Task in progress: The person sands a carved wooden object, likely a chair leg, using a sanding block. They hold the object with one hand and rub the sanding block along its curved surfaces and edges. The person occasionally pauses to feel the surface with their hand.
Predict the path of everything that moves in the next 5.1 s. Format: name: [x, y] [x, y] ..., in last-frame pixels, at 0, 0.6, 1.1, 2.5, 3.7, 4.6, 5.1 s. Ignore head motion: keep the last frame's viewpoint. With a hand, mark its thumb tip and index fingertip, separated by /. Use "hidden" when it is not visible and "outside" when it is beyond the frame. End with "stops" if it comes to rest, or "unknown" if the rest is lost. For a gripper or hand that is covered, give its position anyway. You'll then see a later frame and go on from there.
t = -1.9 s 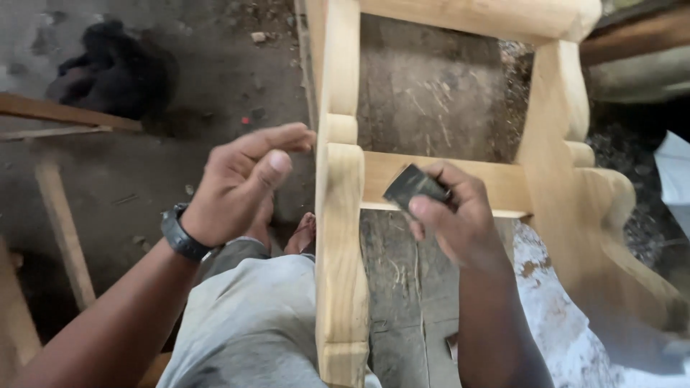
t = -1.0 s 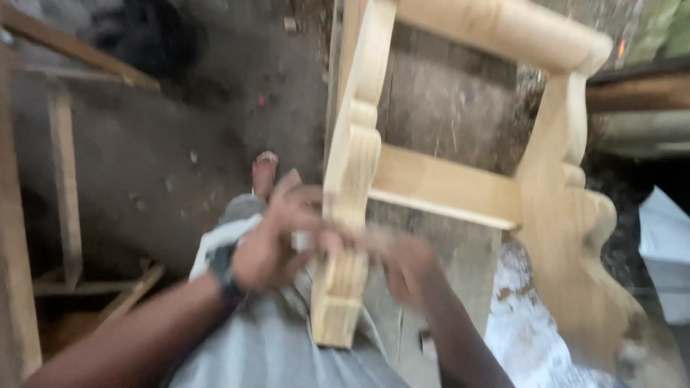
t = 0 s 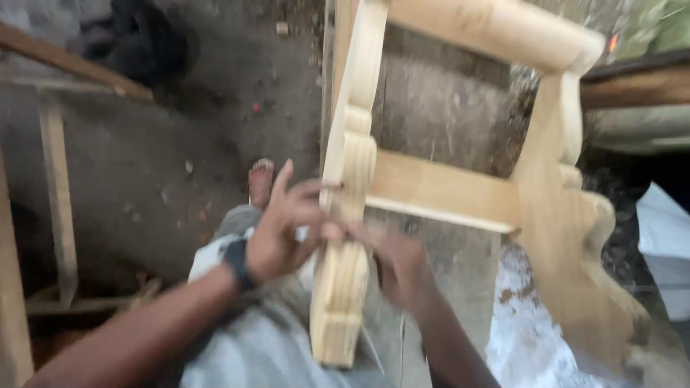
dark folded sandpaper block: [351, 234] [355, 209] [365, 195] [358, 228] [369, 271] [357, 249] [360, 244]
left hand: [338, 240]/[339, 243] [339, 226]/[344, 216] [341, 216]/[342, 206] [326, 231]/[339, 240] [319, 279]/[337, 278] [333, 257]/[341, 254] [336, 250]/[341, 247]
right hand: [379, 251]/[352, 232] [366, 220]/[348, 207] [364, 215]/[355, 201] [368, 246]/[356, 228] [362, 278]/[361, 268] [383, 260]/[351, 248] [383, 253]/[351, 245]

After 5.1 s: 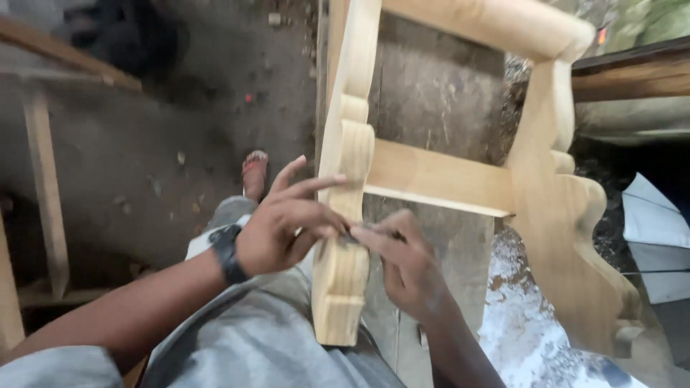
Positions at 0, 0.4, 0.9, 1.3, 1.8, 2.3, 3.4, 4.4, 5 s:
dark folded sandpaper block: [358, 233] [361, 252] [485, 175] [427, 215] [360, 189] [367, 144] [363, 184] [365, 192] [366, 175]
left hand: [335, 238]/[339, 237] [321, 232]/[338, 250] [256, 139]/[261, 105] [349, 221]/[304, 160] [355, 277]/[356, 252] [376, 336]/[355, 321] [374, 329]/[357, 320] [363, 357]/[360, 341] [379, 359]/[357, 345]
right hand: [380, 241]/[349, 234] [379, 248]/[351, 241] [480, 188]/[478, 169] [430, 210]/[418, 207] [346, 186]/[358, 193] [348, 144]/[376, 169] [338, 180]/[353, 183] [340, 189]/[356, 202] [338, 185]/[381, 203]

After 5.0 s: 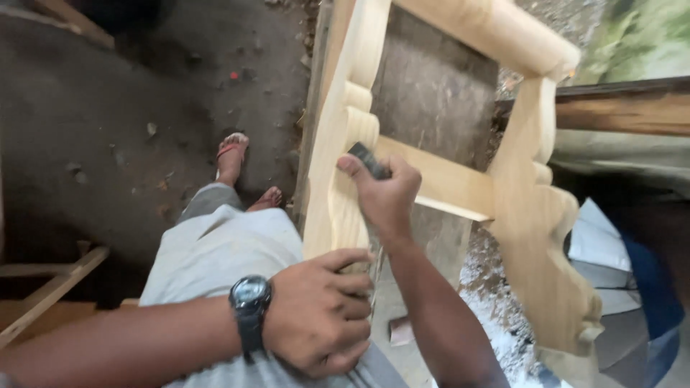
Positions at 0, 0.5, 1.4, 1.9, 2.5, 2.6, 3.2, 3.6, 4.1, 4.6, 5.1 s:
dark folded sandpaper block: [368, 161] [360, 178] [360, 162] [367, 153] [354, 168] [361, 152] [355, 167] [354, 153] [358, 132] [360, 159] [371, 139]
left hand: [372, 346]/[347, 332] [369, 351]/[348, 336] [372, 348]/[348, 336] [374, 350]/[348, 339] [372, 348]/[348, 337] [372, 350]/[349, 337] [373, 345]/[349, 334] [368, 347]/[354, 333] [368, 349]/[355, 331] [371, 347]/[361, 328] [370, 346]/[351, 330]
right hand: [338, 167]/[379, 190] [334, 179]/[367, 197] [344, 149]/[368, 182] [344, 145]/[357, 154] [332, 156]/[343, 171] [341, 139]/[367, 163] [330, 162]/[373, 179] [332, 149]/[369, 161] [336, 133]/[375, 151] [338, 154]/[368, 175] [346, 135]/[383, 161]

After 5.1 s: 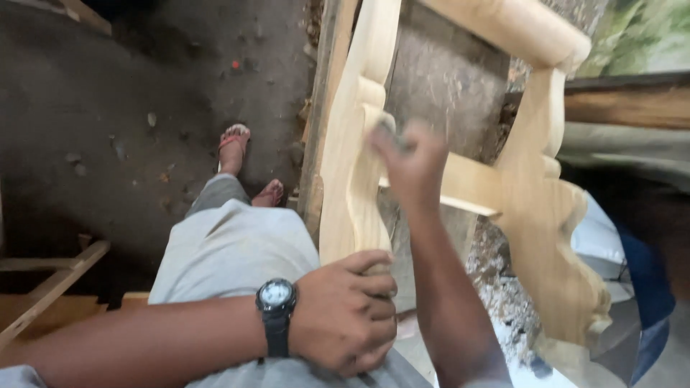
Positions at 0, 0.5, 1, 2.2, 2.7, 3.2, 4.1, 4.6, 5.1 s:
dark folded sandpaper block: [391, 136] [392, 156] [450, 190] [385, 108] [369, 102] [385, 114] [371, 106] [389, 118] [376, 104]
left hand: [394, 343]/[373, 328] [402, 331]/[374, 326] [357, 243]/[391, 210] unknown
right hand: [365, 132]/[402, 158] [370, 145]/[404, 177] [455, 186]/[447, 186] [382, 133]/[372, 112] [373, 111]/[366, 102] [380, 146]/[376, 121] [371, 117]/[365, 102] [386, 142]/[386, 116] [380, 93]/[365, 103]

